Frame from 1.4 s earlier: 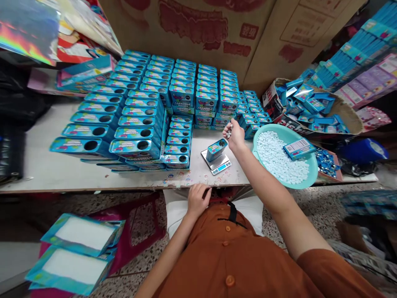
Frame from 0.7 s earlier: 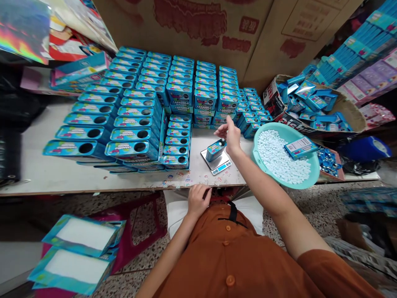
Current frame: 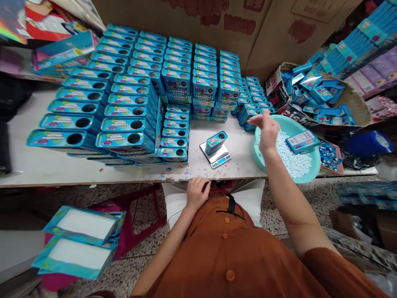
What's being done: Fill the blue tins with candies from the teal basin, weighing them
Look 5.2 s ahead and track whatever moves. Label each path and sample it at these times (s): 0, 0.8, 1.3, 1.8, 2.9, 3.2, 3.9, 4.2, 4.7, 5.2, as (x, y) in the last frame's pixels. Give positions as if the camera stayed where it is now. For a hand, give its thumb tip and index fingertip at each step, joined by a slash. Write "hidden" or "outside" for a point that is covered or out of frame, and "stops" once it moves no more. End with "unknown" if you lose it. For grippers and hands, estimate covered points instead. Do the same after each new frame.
left hand: (209, 184)/(209, 184) (212, 164)/(200, 151) (220, 146)/(207, 132) (214, 160)/(204, 147) (208, 166)/(204, 157) (207, 166)/(205, 159) stops
right hand: (268, 110)/(251, 121) (269, 154)/(267, 151) (276, 151)/(268, 150) (264, 156)/(263, 155) (222, 135)/(219, 136) (222, 136)/(220, 135) (223, 135)/(222, 135) (222, 132)/(222, 131) (237, 125)/(238, 128) (267, 156)/(267, 153)

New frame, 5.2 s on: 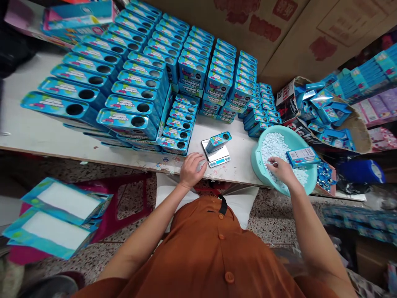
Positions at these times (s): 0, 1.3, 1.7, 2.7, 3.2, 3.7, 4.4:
blue cardboard tray with white inside: (66, 199) (66, 199) (66, 199) (66, 199) (66, 199) (60, 200) (206, 124)
left hand: (205, 164)/(206, 160) (206, 164)/(206, 161) (205, 164)/(206, 161) (208, 163)/(209, 159) (105, 197)/(89, 200) (96, 203)/(97, 205) (201, 169)/(200, 171)
right hand: (266, 165)/(267, 162) (226, 133)/(226, 131) (226, 135)/(225, 132) (280, 173)/(274, 171) unknown

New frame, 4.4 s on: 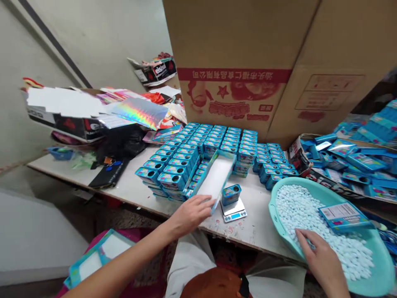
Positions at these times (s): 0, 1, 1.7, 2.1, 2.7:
blue candy tin: (231, 195) (235, 196) (212, 154) (209, 152) (211, 156)
blue cardboard tray with white inside: (215, 178) (203, 179) stops
left hand: (209, 215)/(210, 217) (237, 198)/(239, 191) (211, 155)/(214, 147) (208, 153)/(212, 146) (211, 155)/(215, 153)

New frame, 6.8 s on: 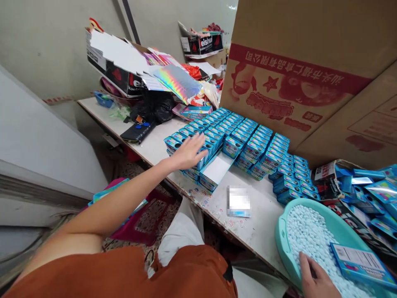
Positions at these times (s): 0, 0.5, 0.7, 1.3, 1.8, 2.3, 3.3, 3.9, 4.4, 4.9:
blue candy tin: hidden hidden hidden hidden hidden (306, 194) (256, 203) (254, 207) (254, 207) (254, 200)
blue candy tin: hidden hidden hidden hidden hidden (312, 197) (263, 197) (270, 193) (283, 207) (292, 209)
left hand: (205, 148)/(205, 133) (239, 151)/(237, 136) (269, 164)/(266, 152) (283, 190)/(293, 181) (285, 191)/(295, 185) (289, 195)/(293, 182) (240, 199)/(247, 190) (266, 190)/(260, 181) (275, 204)/(279, 199) (244, 199)/(246, 187)

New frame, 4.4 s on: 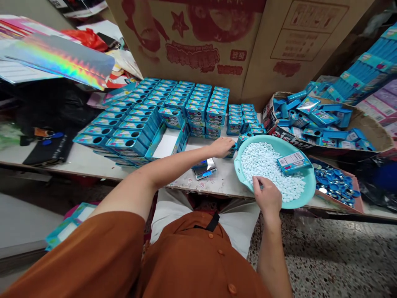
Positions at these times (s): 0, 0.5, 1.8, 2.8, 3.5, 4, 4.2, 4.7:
blue candy tin: (200, 164) (201, 157) (212, 144) (251, 144) (223, 138) (249, 145) (247, 142) (209, 147)
left hand: (230, 152)/(233, 147) (201, 160)/(201, 150) (216, 152)/(213, 143) (244, 150)/(248, 141) (224, 146)/(220, 133) (246, 149)/(256, 141) (246, 151)/(250, 139) (213, 154)/(207, 144)

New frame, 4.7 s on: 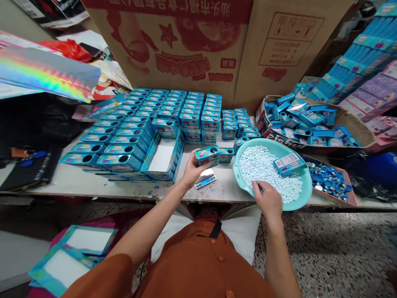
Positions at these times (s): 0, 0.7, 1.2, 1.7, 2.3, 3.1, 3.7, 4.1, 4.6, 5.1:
blue candy tin: (207, 156) (197, 163) (199, 163) (199, 163) (199, 163) (195, 163) (234, 146) (239, 148) (238, 152) (231, 154)
left hand: (212, 163)/(204, 153) (203, 172)/(193, 159) (191, 185)/(182, 176) (193, 186)/(186, 177) (198, 172)/(186, 159) (199, 180)/(186, 166) (234, 151)/(236, 139) (243, 155)/(242, 141) (237, 157)/(242, 147) (236, 160)/(229, 147)

